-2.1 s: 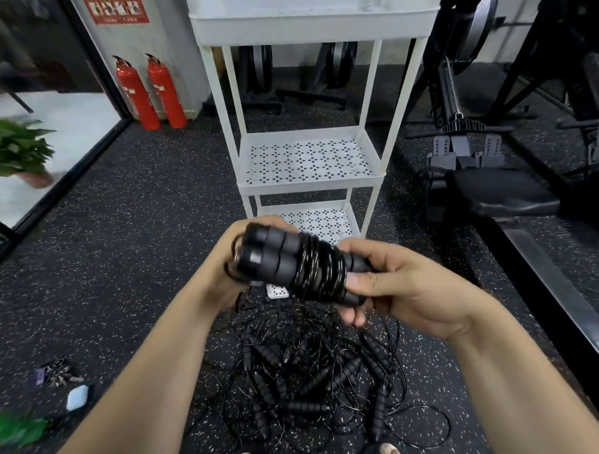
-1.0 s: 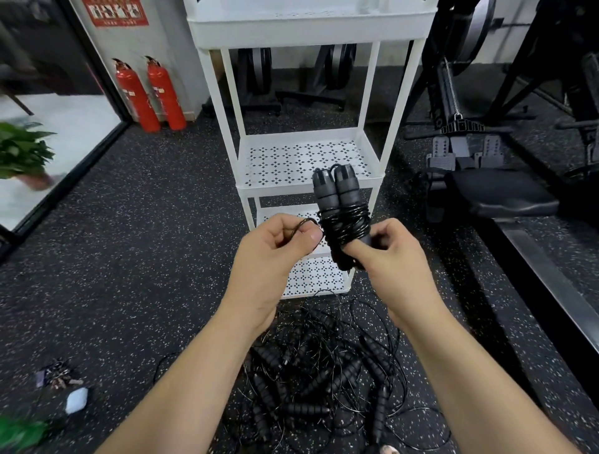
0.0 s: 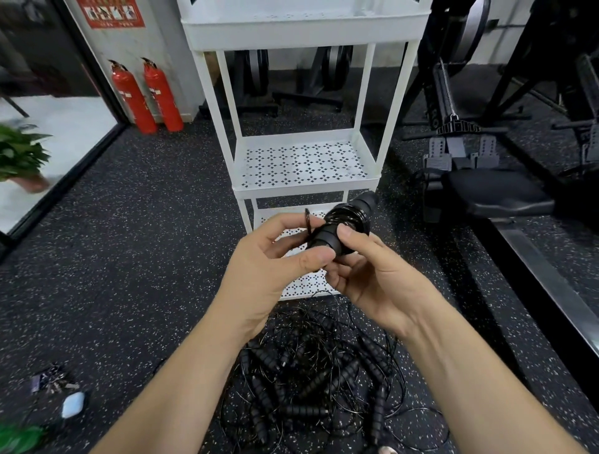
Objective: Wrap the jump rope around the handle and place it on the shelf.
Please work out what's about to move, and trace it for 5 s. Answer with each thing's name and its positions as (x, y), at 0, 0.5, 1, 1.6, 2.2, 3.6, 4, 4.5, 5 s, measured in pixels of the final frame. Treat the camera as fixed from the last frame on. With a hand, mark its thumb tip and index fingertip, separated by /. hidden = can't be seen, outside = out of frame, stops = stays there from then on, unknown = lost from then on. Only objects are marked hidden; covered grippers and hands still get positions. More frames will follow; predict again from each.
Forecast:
black jump rope with foam handles: (343, 226) (358, 227) (369, 223) (358, 234) (356, 231) (326, 254) (314, 246) (293, 251) (289, 248)
left hand: (329, 260)/(319, 228) (341, 265)/(318, 266) (301, 235)/(316, 235) (314, 233)/(318, 224) (301, 233)/(306, 233) (301, 248)/(307, 260) (286, 238)/(297, 236) (267, 226)/(279, 216) (250, 207)/(280, 213)
right hand: (334, 230)/(337, 226) (344, 241)/(335, 224) (353, 224)/(345, 221) (339, 233)/(332, 231) (339, 227)/(330, 226) (328, 277)/(292, 261) (324, 257)/(311, 212) (318, 258)/(306, 218) (313, 262)/(301, 230)

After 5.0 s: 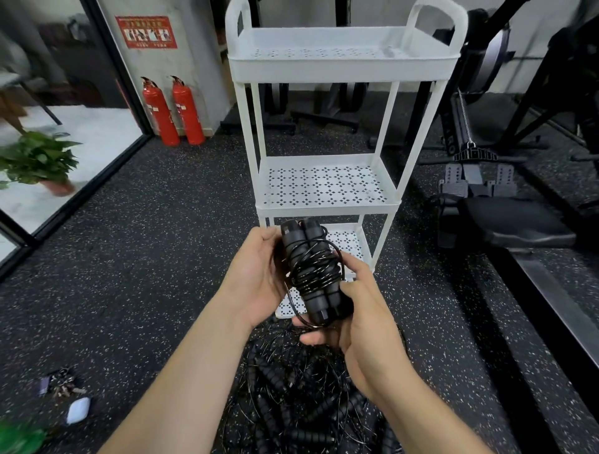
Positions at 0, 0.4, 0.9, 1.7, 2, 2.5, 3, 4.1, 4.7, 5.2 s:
black jump rope with foam handles: (313, 271) (307, 261) (355, 233) (349, 259) (309, 289) (290, 319) (357, 241) (380, 233) (364, 239) (342, 255)
left hand: (277, 228)/(303, 234) (266, 194)/(298, 207) (317, 248)/(328, 252) (335, 245)/(331, 250) (291, 224)/(295, 215) (268, 204)/(298, 230) (332, 275)/(328, 291) (326, 254)/(338, 254) (336, 249)/(337, 248) (336, 244)/(326, 240)
right hand: (337, 286)/(327, 254) (314, 275)/(324, 246) (357, 250)/(369, 234) (333, 269)/(369, 257) (298, 300)/(322, 281) (317, 352)/(313, 304) (370, 270)/(379, 235) (373, 250)/(401, 234) (351, 261)/(382, 247) (333, 273)/(361, 260)

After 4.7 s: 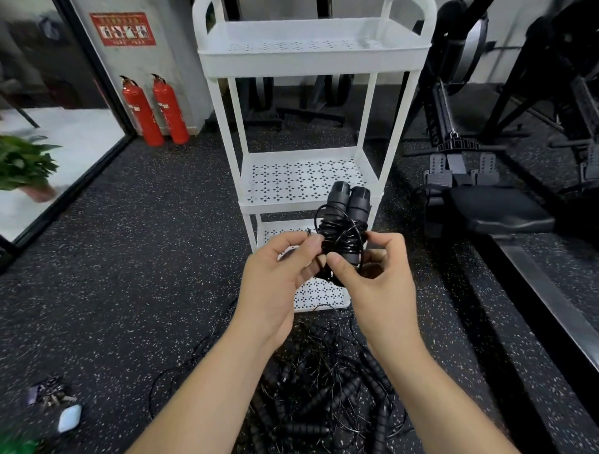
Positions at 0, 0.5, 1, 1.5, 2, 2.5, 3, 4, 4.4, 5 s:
black jump rope with foam handles: (343, 231) (321, 248) (335, 245) (330, 225) (338, 232) (348, 234) (338, 244) (312, 277) (294, 260) outside
left hand: (315, 242)/(317, 242) (315, 238)/(305, 234) (327, 266)/(320, 222) (313, 248)/(309, 212) (317, 252)/(315, 228) (334, 256)/(321, 244) (338, 268)/(317, 252) (313, 224)/(302, 227) (267, 203)/(284, 214) outside/(265, 1)
right hand: (331, 254)/(361, 239) (313, 266)/(341, 253) (335, 253)/(354, 251) (338, 267)/(349, 242) (346, 260)/(364, 233) (361, 252)/(346, 235) (348, 241)/(341, 242) (334, 243)/(312, 252) (312, 251)/(305, 258) outside

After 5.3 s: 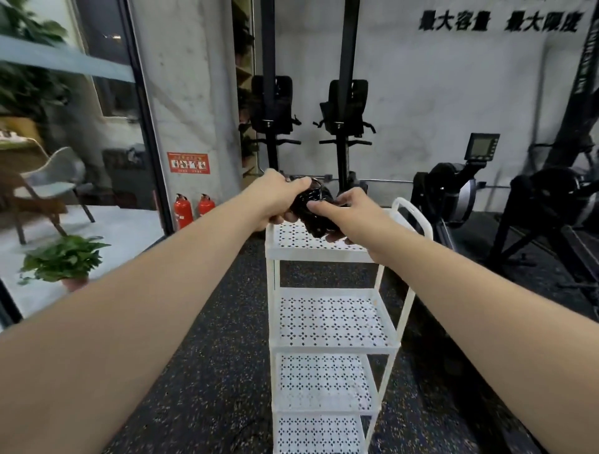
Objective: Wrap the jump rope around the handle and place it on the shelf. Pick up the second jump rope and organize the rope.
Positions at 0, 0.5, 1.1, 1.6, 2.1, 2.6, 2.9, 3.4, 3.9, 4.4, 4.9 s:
black jump rope with foam handles: (315, 207) (304, 224) (296, 228) (300, 228) (294, 235) (299, 233) (299, 233) hidden hidden hidden hidden
left hand: (312, 176)/(296, 192) (305, 200)/(296, 196) (287, 247)/(305, 213) (281, 235)/(308, 212) (288, 225)/(300, 216) (286, 214)/(307, 208) (301, 216)/(318, 210) (358, 413)/(362, 419) outside outside outside
right hand: (310, 201)/(335, 203) (301, 217)/(317, 237) (300, 226)/(308, 232) (317, 224)/(316, 236) (325, 233)/(317, 231) (336, 229)/(328, 219) (349, 222)/(341, 210) (369, 421)/(369, 421) outside outside outside

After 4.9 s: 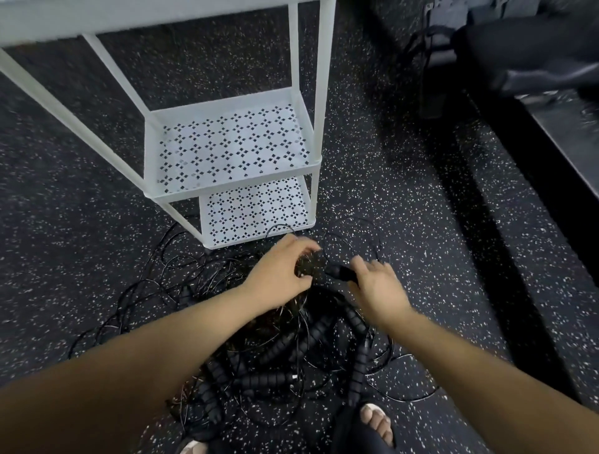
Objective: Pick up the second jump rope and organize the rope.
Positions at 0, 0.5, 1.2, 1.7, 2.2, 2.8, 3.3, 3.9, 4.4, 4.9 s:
black jump rope with foam handles: (343, 272) (335, 251) hidden hidden hidden hidden hidden hidden hidden hidden
left hand: (310, 280)/(320, 251) (298, 249)/(313, 227) (161, 220)/(180, 257) (39, 189)/(58, 248) (150, 243)/(176, 248) (111, 226)/(109, 268) (128, 249)/(124, 279) (87, 215)/(138, 209) (132, 255)/(119, 284) (129, 259)/(155, 259)
right hand: (354, 278)/(356, 272) (353, 258)/(356, 245) unknown

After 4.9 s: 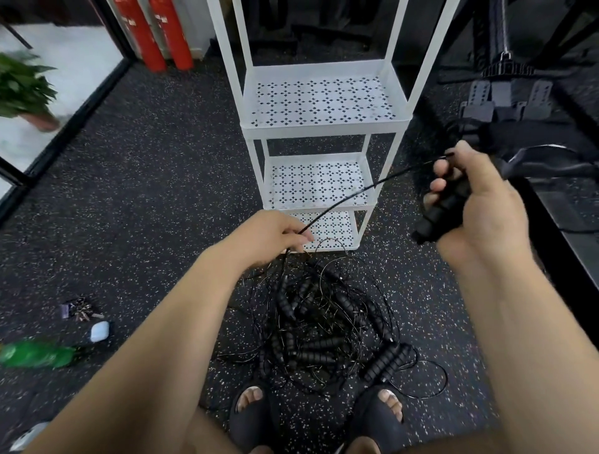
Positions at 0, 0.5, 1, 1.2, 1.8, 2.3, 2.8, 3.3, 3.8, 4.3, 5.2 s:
black jump rope with foam handles: (452, 201) (376, 229) (431, 206) (431, 211) (413, 211) (419, 217) (387, 224) (445, 205) (377, 229) (411, 208) (397, 237)
left hand: (304, 236)/(314, 238) (338, 225)/(341, 235) (320, 237)/(322, 243) (326, 215)/(333, 221) (330, 225)/(331, 230) (329, 206)/(337, 210) (344, 220)/(348, 224) (307, 193)/(321, 193) (342, 207)/(348, 222) (321, 258)/(319, 257) (315, 210)/(317, 219)
right hand: (451, 148)/(451, 158) (347, 205)/(352, 207) (416, 171)/(429, 175) (420, 165)/(423, 174) (392, 178)/(403, 180) (403, 171)/(405, 176) (362, 194)/(373, 196) (437, 159)/(443, 169) (351, 198)/(358, 198) (392, 170)/(401, 173) (382, 198)/(380, 202)

